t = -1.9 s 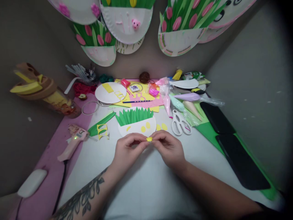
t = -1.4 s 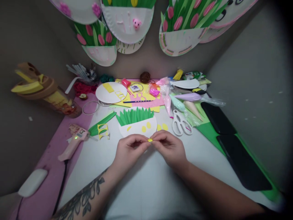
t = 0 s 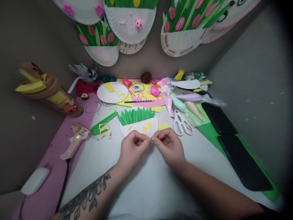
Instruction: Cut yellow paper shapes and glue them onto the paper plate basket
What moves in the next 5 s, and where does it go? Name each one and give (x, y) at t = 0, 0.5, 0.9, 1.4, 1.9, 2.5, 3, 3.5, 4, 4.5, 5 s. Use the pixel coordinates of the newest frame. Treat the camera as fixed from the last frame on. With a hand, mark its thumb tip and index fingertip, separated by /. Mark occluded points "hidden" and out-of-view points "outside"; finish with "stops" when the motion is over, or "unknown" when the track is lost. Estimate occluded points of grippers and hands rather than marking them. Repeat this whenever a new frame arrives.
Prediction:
folded yellow paper petal: (151, 140) (151, 139) (150, 141) (148, 139) (149, 138) (147, 140) (150, 140) (147, 142) (149, 144) (151, 143) (159, 131)
left hand: (150, 140)/(144, 142) (147, 139)/(140, 140) (147, 141)/(138, 142) (144, 139)/(136, 139) (146, 139)/(144, 137) (144, 139)/(144, 142) (141, 136)/(140, 140) (145, 141)/(144, 143) (149, 147)/(149, 151) (146, 146)/(147, 150) (150, 146)/(149, 132)
right hand: (154, 138)/(159, 139) (155, 138)/(155, 136) (153, 142)/(155, 136) (152, 140)/(152, 136) (153, 138)/(152, 138) (151, 143)/(152, 139) (152, 144)/(154, 147) (148, 146)/(148, 149) (152, 143)/(152, 146) (155, 138)/(155, 142) (161, 130)/(162, 133)

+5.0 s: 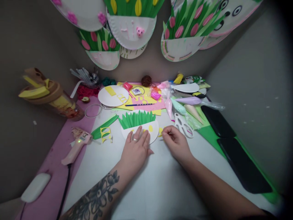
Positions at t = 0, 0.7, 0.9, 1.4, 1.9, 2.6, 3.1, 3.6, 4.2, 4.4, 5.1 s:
folded yellow paper petal: (161, 134) (144, 132) stops
folded yellow paper petal: (132, 131) (132, 131) (132, 131) (132, 131) (132, 131) (135, 131) (137, 131) (149, 141) (145, 142) (139, 135) (141, 133)
left hand: (152, 149)/(151, 135) (141, 145)/(144, 138) (139, 145)/(144, 138) (137, 145)/(143, 138) (139, 146)/(143, 138) (131, 137)/(134, 132) (135, 131)/(134, 135) (147, 142)/(146, 143) (142, 140)/(143, 143) (137, 135)/(138, 139) (138, 133)/(139, 137)
right hand: (163, 133)/(164, 136) (145, 126)/(145, 131) (145, 127)/(144, 131) (145, 127)/(144, 131) (148, 127)/(143, 129) (153, 141)/(143, 135) (155, 138)/(146, 131) (151, 141)/(152, 145) (150, 141)/(148, 144) (153, 138)/(145, 132) (154, 140)/(143, 134)

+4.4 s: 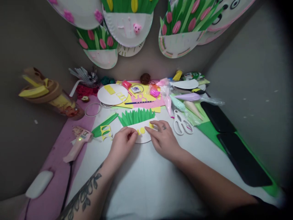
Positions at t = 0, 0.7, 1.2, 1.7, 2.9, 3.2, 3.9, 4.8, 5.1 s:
left hand: (136, 132)/(137, 136) (137, 130)/(138, 134) (139, 130)/(139, 133) (139, 130)/(139, 133) (140, 131)/(142, 131) (139, 131)/(141, 131) (141, 138)/(142, 135) stops

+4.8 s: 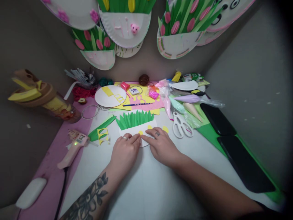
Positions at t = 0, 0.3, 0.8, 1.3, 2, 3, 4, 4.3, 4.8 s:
left hand: (139, 143)/(141, 138) (138, 143)/(140, 138) (138, 143)/(140, 138) (137, 143)/(140, 138) (138, 143)/(140, 137) (133, 141)/(141, 130) (130, 142)/(138, 131) stops

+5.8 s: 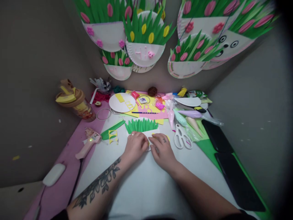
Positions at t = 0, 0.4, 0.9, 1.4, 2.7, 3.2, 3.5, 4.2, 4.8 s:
yellow paper oval: (148, 141) (150, 145) (148, 146) (147, 145) (149, 147) stops
left hand: (146, 142)/(147, 143) (148, 144)/(144, 141) (147, 146)/(143, 141) (145, 144)/(142, 141) (147, 148)/(145, 144) stops
right hand: (153, 145)/(148, 139) (150, 147)/(152, 149) (151, 146)/(152, 150) (150, 146)/(151, 149) stops

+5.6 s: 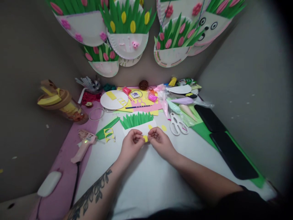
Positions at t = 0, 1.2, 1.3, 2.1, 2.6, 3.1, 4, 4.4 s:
right hand: (149, 137)/(150, 135) (149, 139)/(151, 140) (149, 139)/(151, 140) (149, 139)/(149, 137) (149, 139)/(149, 137) (148, 139)/(148, 137) (146, 136)/(149, 138) (147, 140)/(149, 142)

